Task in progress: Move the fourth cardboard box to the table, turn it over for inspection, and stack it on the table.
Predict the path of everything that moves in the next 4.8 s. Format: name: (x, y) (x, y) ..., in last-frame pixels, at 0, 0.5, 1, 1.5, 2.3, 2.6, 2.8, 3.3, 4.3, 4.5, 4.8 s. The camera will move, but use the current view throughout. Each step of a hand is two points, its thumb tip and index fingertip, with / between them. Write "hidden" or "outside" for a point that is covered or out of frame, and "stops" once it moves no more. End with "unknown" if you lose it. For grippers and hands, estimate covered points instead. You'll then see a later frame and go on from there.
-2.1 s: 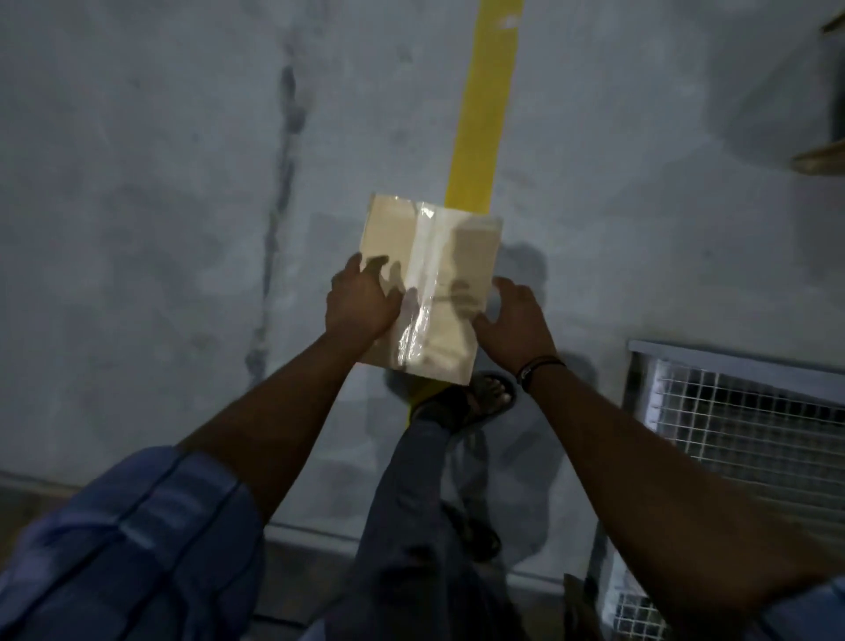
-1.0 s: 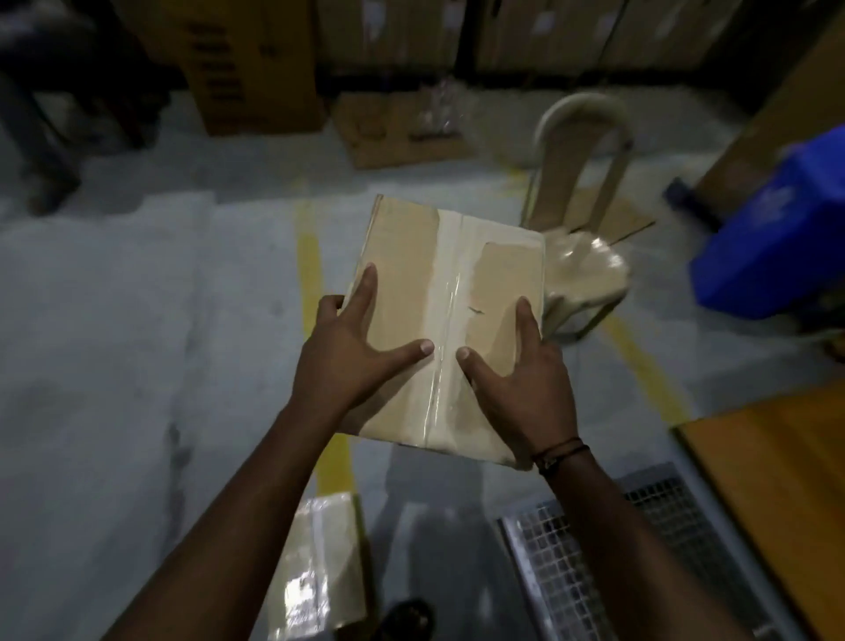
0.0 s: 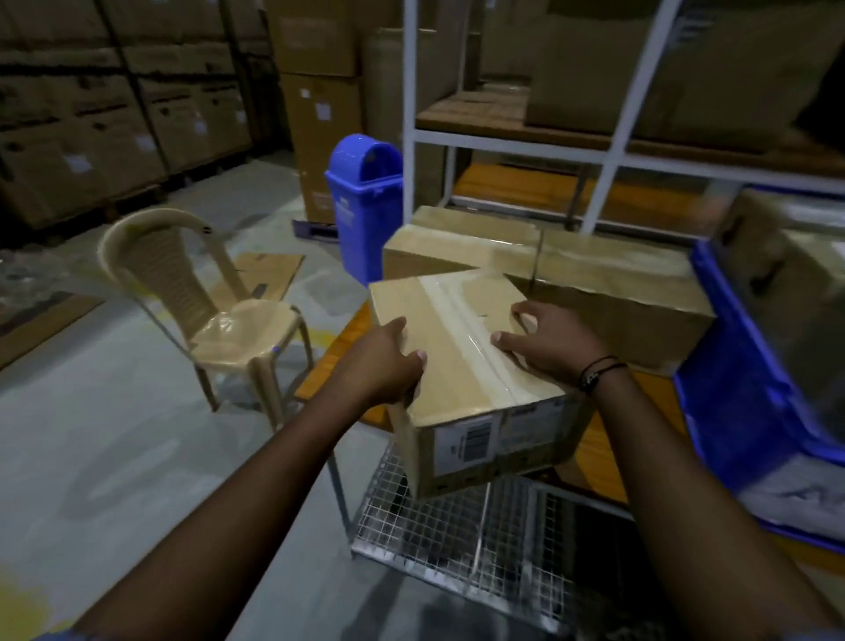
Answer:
taped brown PICO cardboard box: (478, 377) (502, 388) (521, 376) (555, 373) (559, 363) (559, 373) (564, 348) (563, 358) (571, 355) (572, 351) (568, 376)
left hand: (422, 349)/(400, 311) (441, 329)/(423, 300) (450, 339)/(435, 318) (460, 316)/(446, 275) (469, 327)/(463, 286) (469, 319)/(459, 270) (475, 354)/(469, 299) (479, 327)/(463, 290) (478, 327)/(463, 286) (483, 302)/(470, 265) (485, 306)/(485, 278)
right hand: (493, 333)/(512, 307) (417, 417)/(452, 351) (533, 415)/(569, 365) (655, 351)/(714, 324) (633, 350)/(669, 327) (665, 327)/(724, 296) (632, 362)/(700, 329) (645, 366)/(711, 342) (701, 338)/(703, 350) (692, 328)/(719, 327) (692, 336)/(701, 330)

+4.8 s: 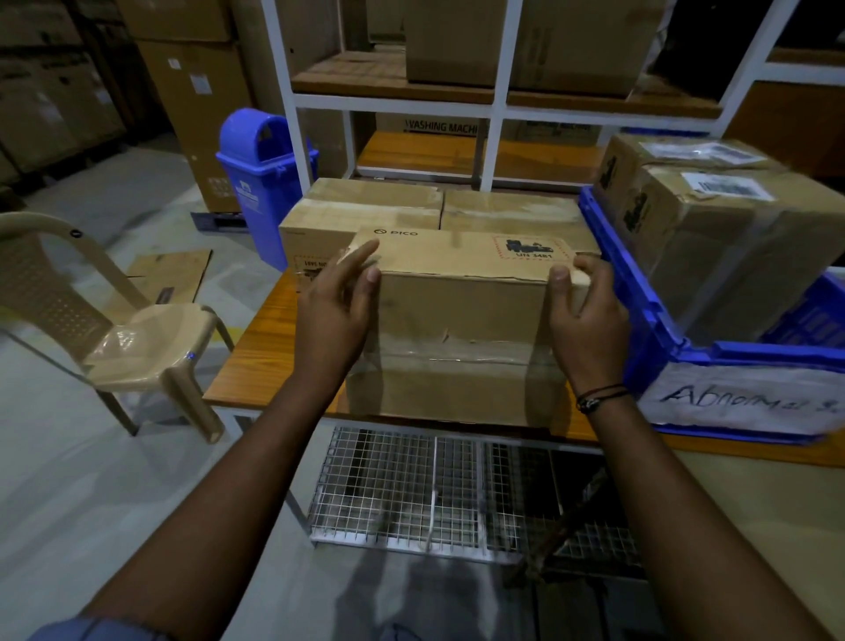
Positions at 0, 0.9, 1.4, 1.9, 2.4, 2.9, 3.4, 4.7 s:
taped brown PICO cardboard box: (462, 325) (421, 295) (435, 293) (447, 279) (466, 327) (442, 343) (464, 342) (457, 319)
left hand: (372, 269)/(369, 241) (315, 294)/(301, 275) (354, 312)/(346, 307) (333, 266)/(351, 254) (346, 231)/(373, 220) (334, 239)/(351, 242) (410, 308)/(389, 291) (420, 299)/(402, 267)
right hand: (563, 269)/(574, 263) (546, 313)/(532, 325) (521, 267)/(546, 251) (550, 283)/(546, 271) (581, 270)/(568, 256) (522, 324)/(522, 295) (408, 376)/(448, 314) (456, 303)/(477, 279)

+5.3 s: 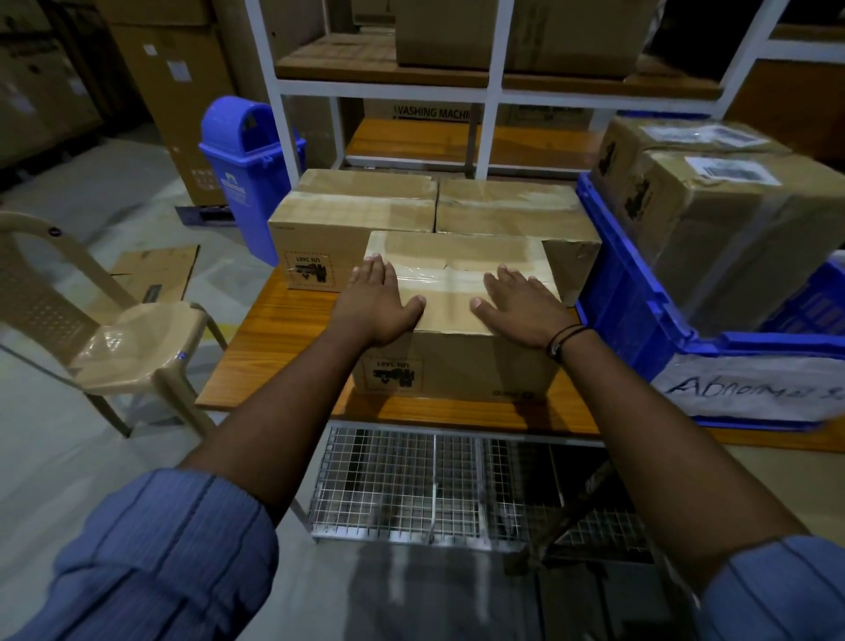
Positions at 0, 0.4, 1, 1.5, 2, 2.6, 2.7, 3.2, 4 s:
taped brown PICO cardboard box: (457, 315) (458, 314) (487, 291) (471, 274) (471, 274) (471, 277) (478, 281) (481, 308) (478, 288)
left hand: (419, 295)/(384, 266) (399, 307)/(379, 295) (429, 253)/(387, 211) (431, 237)/(388, 193) (436, 238)/(389, 191) (432, 244)/(356, 195) (424, 230)/(354, 191) (424, 247)/(380, 198) (439, 278)/(412, 228)
right hand: (475, 298)/(491, 281) (512, 322)/(531, 311) (538, 247)/(582, 218) (447, 243)/(478, 200) (478, 242)/(512, 195) (550, 255)/(614, 239) (572, 245)/(628, 234) (553, 236)/(611, 214) (459, 281)/(489, 236)

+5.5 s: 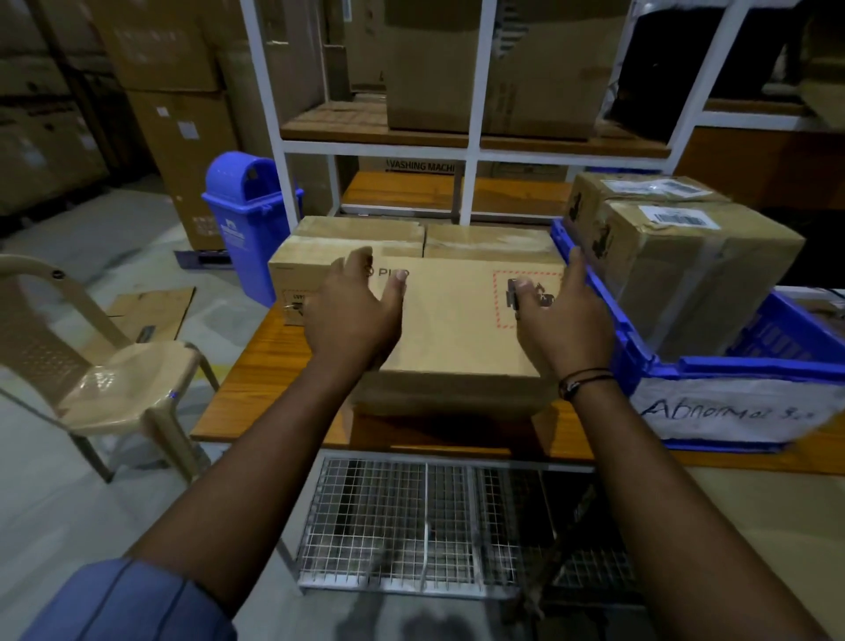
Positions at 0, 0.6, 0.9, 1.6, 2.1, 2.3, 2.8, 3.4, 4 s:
taped brown PICO cardboard box: (457, 333) (454, 328) (454, 328) (407, 310) (459, 325) (464, 323) (464, 323) (477, 283) (467, 314)
left hand: (399, 266)/(365, 242) (406, 283)/(374, 242) (408, 282)/(373, 241) (344, 263)/(317, 240) (412, 230)/(408, 223) (447, 250)/(441, 226) (446, 252)/(440, 231) (400, 328)/(382, 302) (441, 307)/(383, 255)
right hand: (522, 275)/(574, 245) (418, 286)/(446, 249) (438, 291)/(468, 250) (515, 298)/(497, 312) (485, 254)/(528, 239) (454, 250)/(466, 227) (477, 248)/(491, 240) (527, 326)/(554, 310) (495, 312)/(559, 251)

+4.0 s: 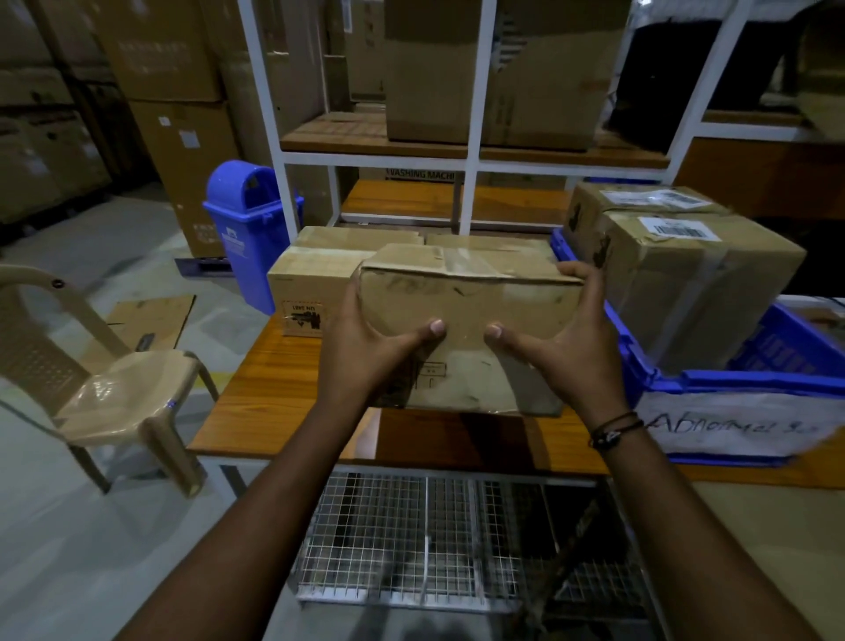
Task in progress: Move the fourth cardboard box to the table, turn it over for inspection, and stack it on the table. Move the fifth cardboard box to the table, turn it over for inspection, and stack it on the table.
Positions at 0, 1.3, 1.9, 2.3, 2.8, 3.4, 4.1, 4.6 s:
taped brown PICO cardboard box: (466, 330) (474, 271) (511, 244) (513, 233) (513, 226) (484, 229) stops
left hand: (440, 323)/(382, 270) (395, 211)/(395, 184) (446, 222)/(442, 203) (439, 234)/(446, 195) (441, 227)/(445, 186) (378, 366)/(352, 320) outside outside
right hand: (495, 328)/(559, 266) (550, 277)/(535, 219) (456, 240)/(465, 211) (460, 234)/(473, 201) (462, 234)/(471, 192) (402, 352)/(402, 307) outside/(116, 605) outside

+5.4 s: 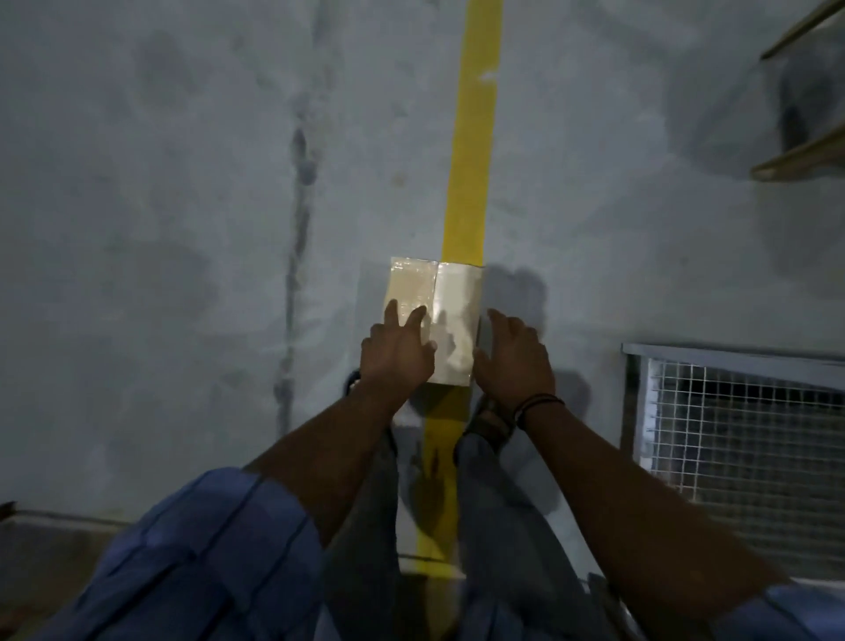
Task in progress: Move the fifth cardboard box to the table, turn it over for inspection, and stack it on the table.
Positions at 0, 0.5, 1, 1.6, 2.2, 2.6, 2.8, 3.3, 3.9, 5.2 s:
two-tone taped PICO cardboard box: (433, 321) (433, 321) (443, 313) (639, 54) hidden hidden hidden hidden hidden hidden
left hand: (431, 345)/(418, 308) (426, 322)/(402, 282) (443, 311)/(408, 260) outside unknown
right hand: (477, 352)/(493, 314) (437, 323)/(471, 292) (439, 308)/(488, 279) outside unknown

